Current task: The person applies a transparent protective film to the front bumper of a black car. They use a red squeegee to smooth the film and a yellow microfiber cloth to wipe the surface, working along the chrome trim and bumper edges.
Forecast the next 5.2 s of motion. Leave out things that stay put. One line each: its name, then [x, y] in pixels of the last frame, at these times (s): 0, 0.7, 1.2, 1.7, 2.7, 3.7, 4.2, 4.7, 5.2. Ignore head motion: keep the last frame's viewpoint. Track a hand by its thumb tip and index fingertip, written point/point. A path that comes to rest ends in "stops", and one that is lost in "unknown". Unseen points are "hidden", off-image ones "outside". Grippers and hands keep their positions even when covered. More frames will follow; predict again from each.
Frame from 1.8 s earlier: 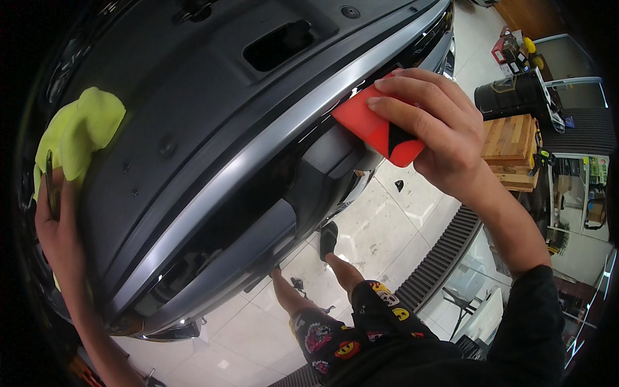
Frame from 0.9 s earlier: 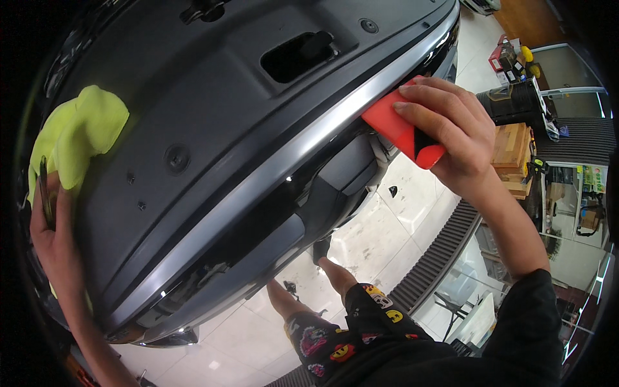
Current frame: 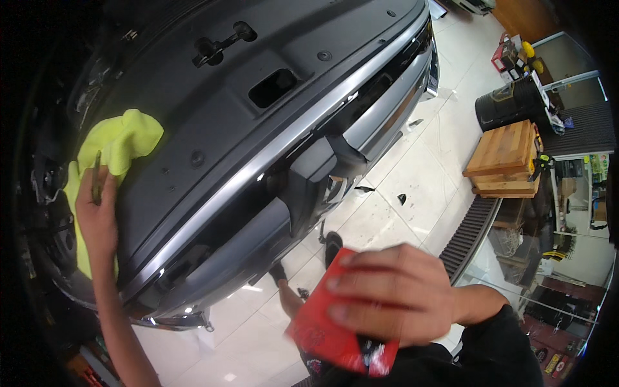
red squeegee: [340, 317] outside [304, 377] [346, 342] [321, 46] [319, 22] stops
slim utility knife with blue end: [97, 177] [107, 172] [124, 156] [94, 190] [290, 272] [182, 87] [184, 89] [184, 101] [184, 101]
left hand: [109, 176]/[104, 167] [116, 171]/[114, 166] [122, 165]/[120, 161] [89, 181]/[92, 177] [328, 268]/[325, 271] [177, 98]/[177, 83] [183, 100]/[183, 82] [304, 352]/[306, 351] [344, 351]/[339, 351]
right hand: [365, 333]/[338, 297] outside [298, 385]/[287, 362] [340, 347]/[336, 327] [341, 35]/[343, 34] [348, 386]/[343, 380] [386, 363]/[380, 353] [435, 288]/[429, 281] [440, 215]/[430, 208]

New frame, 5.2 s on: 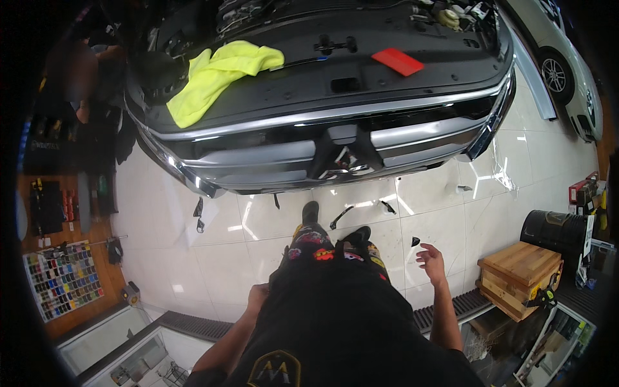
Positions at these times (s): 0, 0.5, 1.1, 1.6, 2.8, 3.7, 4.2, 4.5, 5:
white squeegee with red edge: hidden hidden hidden hidden hidden [256, 272] [335, 214] [383, 164] [357, 137]
left hand: [280, 293]/[277, 292] [287, 296]/[285, 297] [283, 282]/[290, 278] [296, 277]/[303, 276] [322, 264]/[326, 266] [256, 282]/[255, 272] [325, 199]/[331, 196] [262, 123]/[264, 117] [229, 75]/[222, 60]
right hand: [423, 257]/[420, 247] [406, 279]/[401, 273] [404, 275]/[400, 268] [404, 274]/[401, 269] [394, 294]/[392, 289] [396, 258]/[395, 249] [335, 217]/[334, 205] [384, 176]/[381, 160] [371, 149]/[352, 126]

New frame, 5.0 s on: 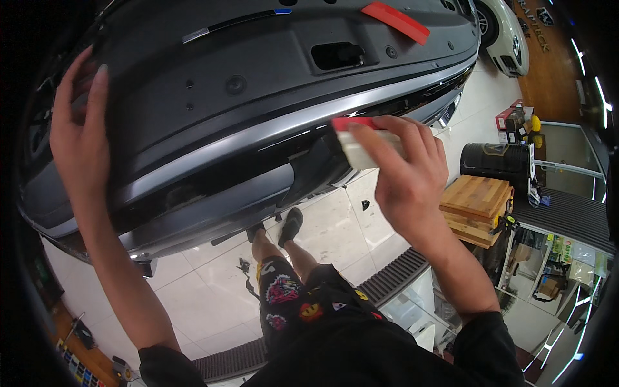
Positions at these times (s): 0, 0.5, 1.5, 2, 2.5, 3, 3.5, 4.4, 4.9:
white squeegee with red edge: [366, 141] [422, 116] [419, 112] [380, 142] [436, 104] [421, 123] [445, 94] [444, 140] [417, 112]
left hand: [104, 75]/[91, 53] [107, 74]/[96, 52] [104, 83]/[95, 64] [103, 85]/[97, 68] [95, 94]/[89, 74] [96, 91]/[91, 72] [91, 95]/[85, 77] [96, 92]/[92, 73] [98, 99]/[91, 74]
right hand: [384, 155]/[361, 126] [439, 134]/[424, 103] [428, 122]/[417, 99] [396, 153]/[385, 120] [433, 116]/[433, 92] [428, 134]/[427, 106] [446, 102]/[446, 82] [444, 149]/[448, 124] [425, 124]/[416, 102]

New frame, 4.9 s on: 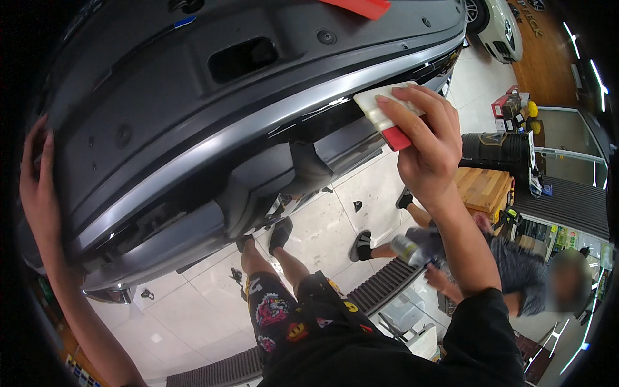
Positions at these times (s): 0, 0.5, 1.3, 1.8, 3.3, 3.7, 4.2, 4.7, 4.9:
white squeegee with red edge: [389, 114] [416, 116] [430, 115] [296, 174] [370, 162] [407, 106] [452, 105] [403, 227] [390, 254]
left hand: [53, 148]/[45, 124] [52, 140]/[47, 120] [54, 136]/[49, 117] [54, 136]/[48, 115] [54, 136]/[49, 117] [51, 142]/[48, 121] [46, 149]/[42, 131] stops
right hand: [402, 128]/[385, 102] [415, 126]/[409, 99] [444, 125]/[435, 99] [331, 181]/[294, 147] [386, 168]/[368, 139] [418, 121]/[408, 92] [455, 113]/[457, 90] [358, 236]/[357, 215] [346, 258]/[348, 234]

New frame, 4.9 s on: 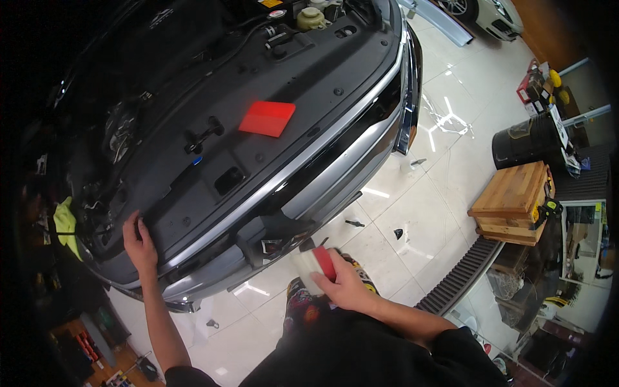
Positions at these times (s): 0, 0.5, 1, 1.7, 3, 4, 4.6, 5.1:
yellow microfiber cloth: [66, 225] [66, 225] [66, 225] [66, 225] [81, 222] [200, 346] [304, 204] [388, 134]
white squeegee with red edge: [317, 268] [384, 238] [399, 236] [361, 252] [155, 205] stops
left hand: [139, 222]/[136, 212] [257, 235]/[254, 220] [339, 264]/[344, 261] [342, 257]/[342, 250] [99, 235]/[98, 237] [207, 385]/[208, 372] [271, 257]/[270, 248] [292, 270]/[290, 257]
right hand: [314, 274]/[316, 259] [382, 247]/[374, 236] [396, 239]/[388, 231] [364, 247]/[359, 237] [373, 242]/[373, 243] [265, 356]/[198, 315] [266, 245]/[245, 224] [383, 107]/[381, 93]

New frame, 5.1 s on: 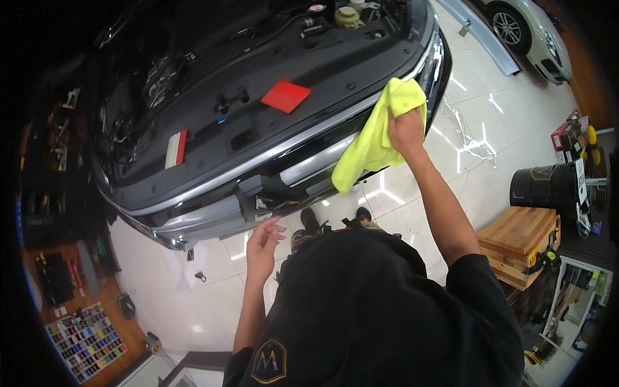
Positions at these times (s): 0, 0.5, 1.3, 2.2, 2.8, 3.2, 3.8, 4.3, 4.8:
yellow microfiber cloth: [382, 131] [389, 142] [443, 101] [438, 104] [434, 99] [429, 182] [172, 123] [219, 89] [219, 89]
left hand: [276, 231]/[278, 220] [301, 233]/[300, 222] [331, 257]/[325, 238] [341, 247]/[335, 228] [352, 241]/[346, 223] [394, 229]/[383, 176] [141, 131]/[144, 116] [180, 175]/[182, 170] [259, 305]/[262, 308]
right hand: [390, 108]/[392, 95] [352, 135]/[353, 128] [427, 84]/[421, 89] [424, 87]/[416, 98] [444, 83]/[437, 95] [442, 158]/[428, 155] [317, 244]/[311, 235] [350, 284]/[346, 278] [346, 287]/[341, 286]

